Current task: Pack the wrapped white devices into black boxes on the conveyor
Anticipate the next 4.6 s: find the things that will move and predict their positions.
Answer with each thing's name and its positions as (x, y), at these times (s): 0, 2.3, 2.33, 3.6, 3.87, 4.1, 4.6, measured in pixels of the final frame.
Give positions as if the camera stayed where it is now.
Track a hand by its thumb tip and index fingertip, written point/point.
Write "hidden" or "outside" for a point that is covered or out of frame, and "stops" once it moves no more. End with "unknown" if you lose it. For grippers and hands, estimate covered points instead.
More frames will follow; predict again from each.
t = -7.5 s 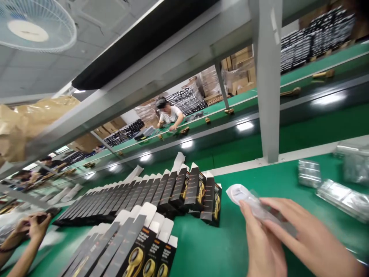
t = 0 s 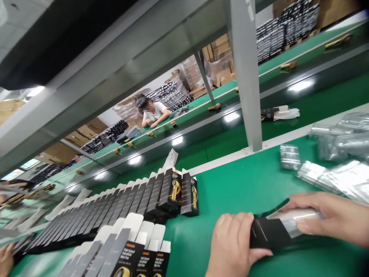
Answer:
white wrapped device: (299, 222) (255, 124) stops
black product box: (266, 232) (232, 125) stops
white wrapped device: (170, 161) (234, 198) (231, 196) (237, 204) (238, 204) (239, 204) (230, 198)
clear plastic cover: hidden hidden hidden (262, 185) (266, 183) (269, 181) (245, 200)
left hand: (277, 262)/(250, 216) (230, 185)/(232, 185) (228, 183)/(230, 183) (227, 185)/(228, 186) (227, 186)/(228, 185) (229, 187)/(225, 183) (229, 190)/(224, 184)
right hand: (294, 222)/(279, 216) (288, 231)/(290, 238) (288, 231)/(290, 238) (284, 193)/(274, 196) unknown

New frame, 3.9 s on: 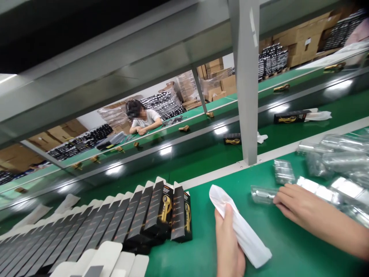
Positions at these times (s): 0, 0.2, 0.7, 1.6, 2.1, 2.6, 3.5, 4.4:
white wrapped device: (240, 226) (241, 226) (234, 218) (253, 204) (276, 196) (288, 205) (297, 205) (294, 221)
black product box: (182, 214) (182, 214) (182, 214) (182, 214) (217, 206) (239, 220) (241, 216) (250, 230)
clear plastic cover: (265, 200) (269, 198) (247, 221) (264, 201) (280, 193) (287, 200) (292, 200) (286, 216)
left hand: (227, 203)/(227, 202) (228, 204)/(223, 200) (231, 209)/(221, 201) (210, 205)/(194, 192) (224, 216)/(212, 203) (251, 233)/(230, 210) (251, 235)/(228, 207) (266, 253)/(239, 216)

